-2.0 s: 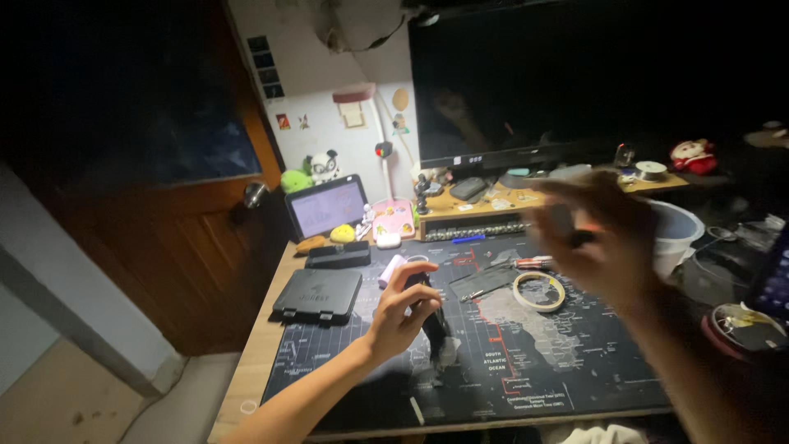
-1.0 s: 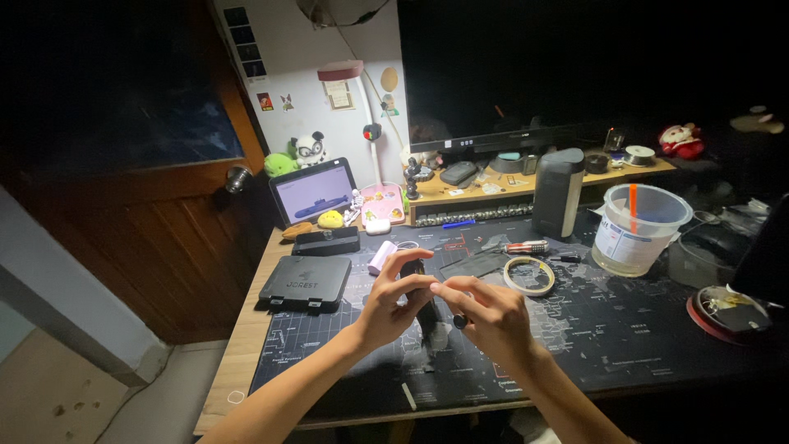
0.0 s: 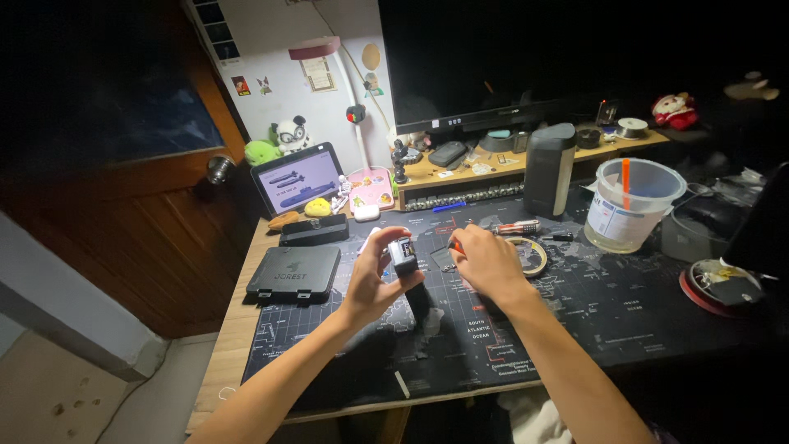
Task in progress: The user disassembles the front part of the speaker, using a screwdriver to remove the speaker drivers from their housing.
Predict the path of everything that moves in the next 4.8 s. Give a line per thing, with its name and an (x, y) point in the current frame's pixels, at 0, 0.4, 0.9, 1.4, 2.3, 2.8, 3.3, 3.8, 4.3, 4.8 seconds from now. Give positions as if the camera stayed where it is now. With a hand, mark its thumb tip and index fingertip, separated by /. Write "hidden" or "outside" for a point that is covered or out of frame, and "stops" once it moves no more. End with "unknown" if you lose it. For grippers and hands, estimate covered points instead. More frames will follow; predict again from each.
black speaker with green circuit board: (411, 276) (413, 273) (395, 278) (396, 284) (385, 259) (381, 257) (388, 252) (395, 242) (399, 241) (378, 232)
orange and black screwdriver: (459, 249) (490, 241) (461, 240) (466, 246) (439, 260) (435, 269) (427, 271) (434, 270) (441, 268) (432, 270)
left hand: (425, 277)/(404, 230) (422, 278)/(409, 231) (382, 245)/(410, 229) (380, 258)/(409, 230) (359, 235)/(402, 230) (353, 236)/(394, 246) (392, 268)/(387, 218) (394, 259)/(395, 222) (405, 262)/(404, 234) (357, 226)/(394, 244)
right hand: (456, 254)/(456, 247) (489, 216)/(471, 214) (464, 244)/(466, 231) (483, 248)/(492, 237) (447, 263)/(455, 257) (438, 272)/(443, 268) (430, 275)/(422, 272) (430, 271)/(429, 267) (429, 272)/(433, 269) (426, 277)/(425, 266)

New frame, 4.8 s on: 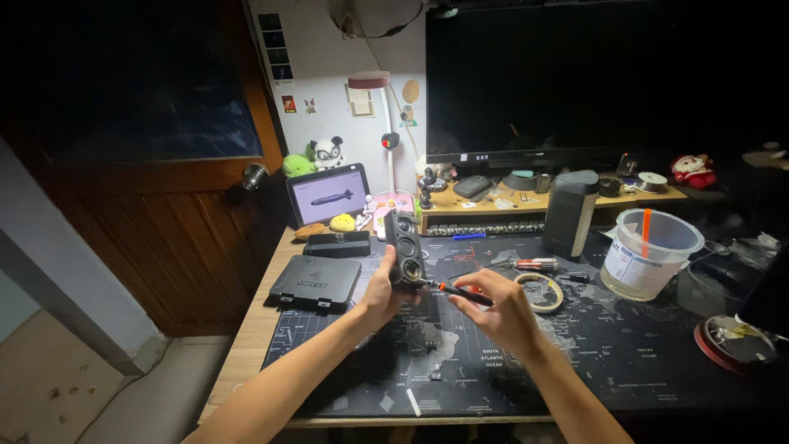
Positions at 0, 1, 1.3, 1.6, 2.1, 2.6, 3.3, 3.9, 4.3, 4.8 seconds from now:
black speaker with green circuit board: (407, 250) (420, 247) (422, 249) (421, 251) (420, 250) (404, 274) (415, 291) (423, 300) (434, 298) (424, 302)
orange and black screwdriver: (457, 291) (456, 293) (458, 298) (458, 298) (457, 298) (479, 282) (482, 278) (482, 277) (488, 274) (483, 283)
left hand: (388, 242)/(420, 263) (430, 276)/(422, 259) (431, 280)/(421, 258) (432, 280)/(423, 261) (431, 279)/(421, 261) (435, 285)/(415, 253) (426, 295)/(424, 272) (434, 303)/(432, 260) (419, 336)/(438, 242) (437, 291)/(433, 260)
right hand: (451, 297)/(451, 287) (457, 299)/(454, 290) (459, 293)/(465, 311) (451, 299)/(452, 297) (453, 296)/(457, 302) (469, 285)/(472, 278) (470, 277)/(474, 274) (470, 276)/(473, 272) (478, 272)/(480, 271) (466, 285)/(469, 278)

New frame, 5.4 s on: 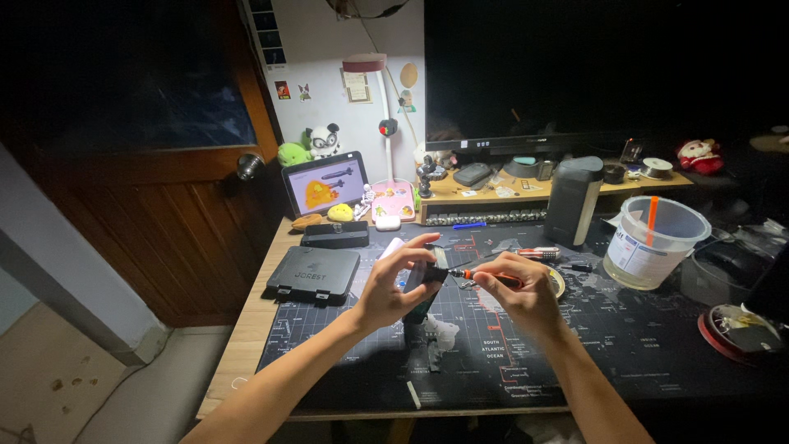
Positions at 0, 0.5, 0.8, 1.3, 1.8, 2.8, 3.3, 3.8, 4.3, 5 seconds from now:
black speaker with green circuit board: (424, 286) (425, 287) (425, 289) (425, 288) (425, 287) (425, 289) (425, 289) (428, 291) (437, 299) (443, 304)
orange and black screwdriver: (485, 277) (477, 281) (485, 283) (482, 282) (479, 283) (481, 283) (484, 285) (482, 276) (475, 251) (473, 252)
left hand: (438, 286)/(437, 259) (439, 288)/(439, 265) (438, 288)/(438, 264) (438, 288)/(436, 265) (438, 288)/(436, 264) (437, 289)/(435, 264) (435, 287)/(435, 264) (439, 282)/(425, 258) (446, 285)/(431, 242) (453, 309)/(451, 270)
right hand: (474, 274)/(471, 275) (481, 273)/(481, 292) (475, 275)/(475, 290) (469, 281)/(474, 288) (477, 269)/(480, 296) (473, 280)/(477, 293) (470, 287)/(480, 285) (468, 280)/(473, 276) (461, 278)/(454, 269) (453, 290)/(453, 284)

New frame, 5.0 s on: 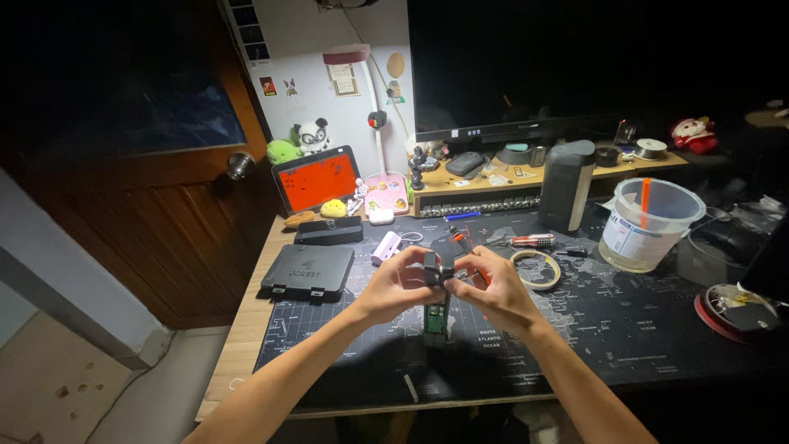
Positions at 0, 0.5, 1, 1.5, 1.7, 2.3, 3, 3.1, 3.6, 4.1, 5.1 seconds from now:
black speaker with green circuit board: (435, 297) (436, 296) (439, 291) (441, 291) (442, 291) (450, 280) (460, 265) (463, 263) (449, 272) (444, 273) (440, 275)
orange and black screwdriver: (464, 244) (468, 244) (467, 249) (464, 248) (464, 248) (469, 240) (487, 231) (489, 229) (487, 247) stops
left hand: (445, 303)/(443, 263) (445, 307)/(445, 254) (442, 301)/(443, 250) (444, 297)/(438, 247) (444, 296)/(436, 247) (434, 276)/(428, 239) (441, 290)/(422, 239) (440, 292)/(416, 245) (433, 289)/(399, 257) (429, 279)/(411, 247) (428, 279)/(427, 265)
right hand: (444, 283)/(445, 277) (447, 276)/(449, 274) (441, 279)/(452, 283) (447, 273)/(458, 285) (448, 272)/(459, 284) (455, 261)/(459, 275) (466, 264)/(472, 260) (466, 268)/(472, 263) (455, 288)/(460, 247) (454, 287)/(456, 256) (451, 293)/(459, 260)

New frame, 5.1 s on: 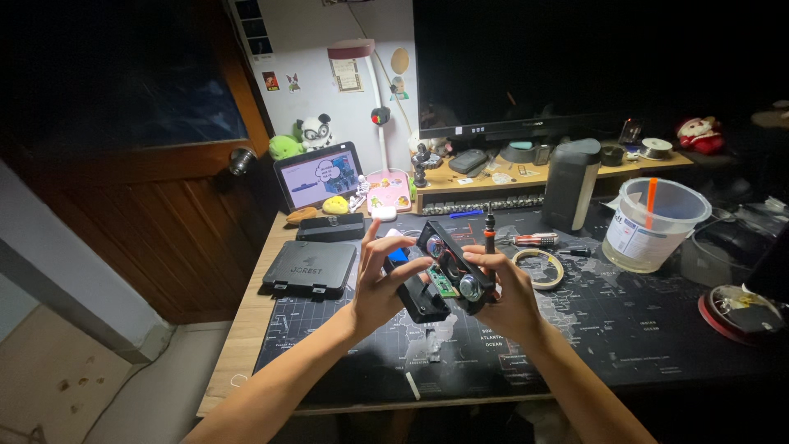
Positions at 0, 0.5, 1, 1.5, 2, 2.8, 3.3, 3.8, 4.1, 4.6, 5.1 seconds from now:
black speaker with green circuit board: (444, 271) (444, 269) (449, 268) (452, 270) (448, 278) (440, 300) (441, 307) (444, 305) stops
orange and black screwdriver: (489, 243) (485, 237) (483, 229) (493, 229) (480, 231) (476, 279) (473, 284) hidden hidden hidden (478, 270)
left hand: (432, 276)/(431, 261) (432, 271)/(426, 245) (420, 263)/(426, 238) (446, 285)/(441, 268) (444, 288)/(429, 260) (434, 276)/(441, 264) (442, 287)/(444, 268) (441, 302)/(444, 251) (443, 301)/(445, 249) (448, 296)/(450, 243) (446, 294)/(447, 253)
right hand: (454, 289)/(463, 256) (454, 289)/(462, 252) (459, 289)/(463, 245) (457, 296)/(471, 254) (460, 285)/(473, 274) (452, 286)/(452, 282) (450, 290)/(446, 282) (453, 275)/(450, 282) (454, 277)/(457, 283) (458, 273)/(456, 277) (455, 275)/(459, 274)

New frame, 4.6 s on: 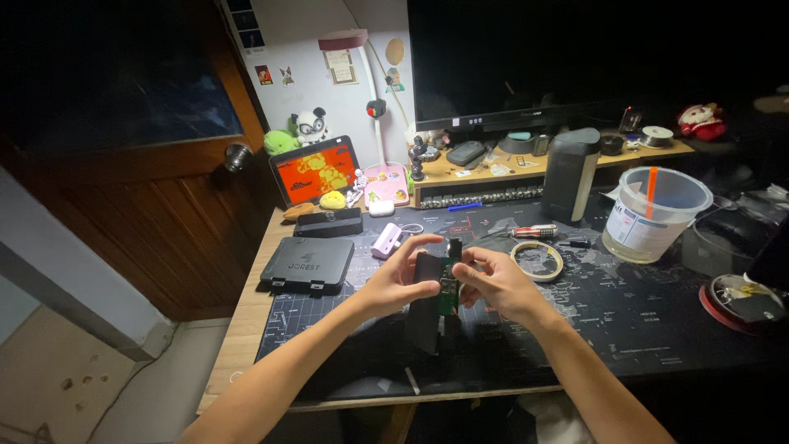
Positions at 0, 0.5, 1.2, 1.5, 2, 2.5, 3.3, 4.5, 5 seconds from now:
black speaker with green circuit board: (441, 294) (441, 292) (442, 293) (442, 292) (441, 292) (434, 298) (429, 297) (416, 277) (403, 295)
orange and black screwdriver: hidden (475, 263) (471, 255) (471, 254) (471, 254) (466, 265) (458, 282) (459, 269) (505, 254)
left hand: (444, 290)/(446, 236) (442, 288)/(444, 247) (442, 294)/(447, 253) (439, 290)/(444, 249) (440, 290)/(443, 250) (431, 264)/(434, 249) (425, 267)/(429, 243) (416, 256)/(411, 218) (440, 286)/(430, 236)
right hand: (454, 266)/(453, 271) (452, 268)/(456, 268) (448, 271)/(457, 270) (447, 273)/(456, 269) (447, 272)/(454, 267) (444, 273)/(447, 272) (433, 291)/(427, 275) (448, 277)/(442, 251) (483, 248)/(490, 268)

